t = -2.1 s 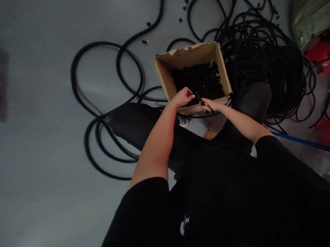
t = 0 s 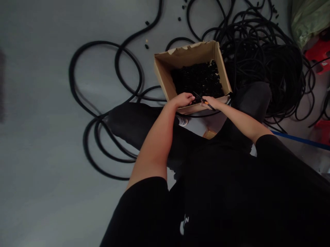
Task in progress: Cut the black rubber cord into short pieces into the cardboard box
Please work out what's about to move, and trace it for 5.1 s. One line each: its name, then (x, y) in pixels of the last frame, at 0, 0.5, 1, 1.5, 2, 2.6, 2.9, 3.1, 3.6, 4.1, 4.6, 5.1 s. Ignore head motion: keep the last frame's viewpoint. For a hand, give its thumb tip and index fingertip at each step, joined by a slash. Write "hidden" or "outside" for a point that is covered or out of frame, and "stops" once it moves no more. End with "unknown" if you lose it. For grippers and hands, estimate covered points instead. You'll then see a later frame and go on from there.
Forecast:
left hand: (195, 99)/(192, 102) (193, 98)/(191, 95) (197, 99)/(193, 94) (196, 98)/(192, 93) (194, 97)/(192, 98) (195, 99)/(192, 94) (196, 98)/(193, 93) (193, 98)/(190, 93) (196, 97)/(193, 97) (196, 100)/(193, 96) stops

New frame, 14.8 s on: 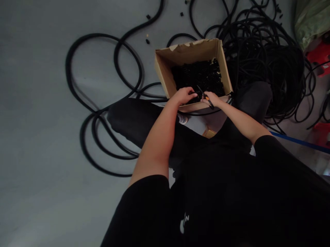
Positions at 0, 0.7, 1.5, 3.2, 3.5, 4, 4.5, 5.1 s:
left hand: (197, 96)/(195, 96) (201, 96)/(198, 97) (199, 97)/(195, 94) (196, 92)/(195, 97) (196, 91)/(194, 96) (197, 94)/(196, 98) (196, 91)/(195, 91) (195, 89)/(192, 95)
right hand: (202, 102)/(203, 99) (201, 102)/(202, 99) (199, 102)/(203, 99) (198, 100)/(203, 98) (195, 99)/(203, 97) (197, 104)/(200, 100) (199, 96)/(203, 97) (203, 99)/(204, 99)

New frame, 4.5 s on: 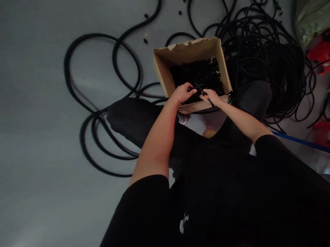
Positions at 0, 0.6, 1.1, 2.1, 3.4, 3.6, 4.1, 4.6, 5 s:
left hand: (195, 91)/(194, 90) (195, 89)/(191, 95) (193, 87)/(190, 93) (197, 91)/(195, 90) (195, 91)/(193, 95) (197, 92)/(193, 94) (197, 94)/(195, 93) (196, 91)/(195, 87) (195, 87)/(194, 83)
right hand: (199, 96)/(203, 97) (202, 99)/(204, 98) (201, 97)/(204, 97) (200, 99)/(202, 98) (201, 100)/(204, 98) (201, 99)/(204, 98) (200, 103)/(201, 99) (198, 99)/(200, 96) (199, 94)/(200, 93)

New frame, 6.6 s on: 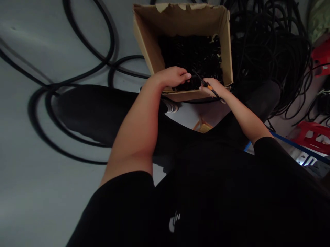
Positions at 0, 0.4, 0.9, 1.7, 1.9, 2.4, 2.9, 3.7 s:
long black rubber cord: (189, 75) (190, 76) (189, 72) (191, 73) (191, 74) (194, 78) (194, 81) (191, 75)
left hand: (191, 77)/(188, 83) (193, 79)/(189, 85) (191, 76)/(192, 76) (196, 77)/(195, 75) (198, 77)/(196, 78) (198, 79)/(196, 84) (199, 81)/(196, 87) (194, 79)/(192, 77)

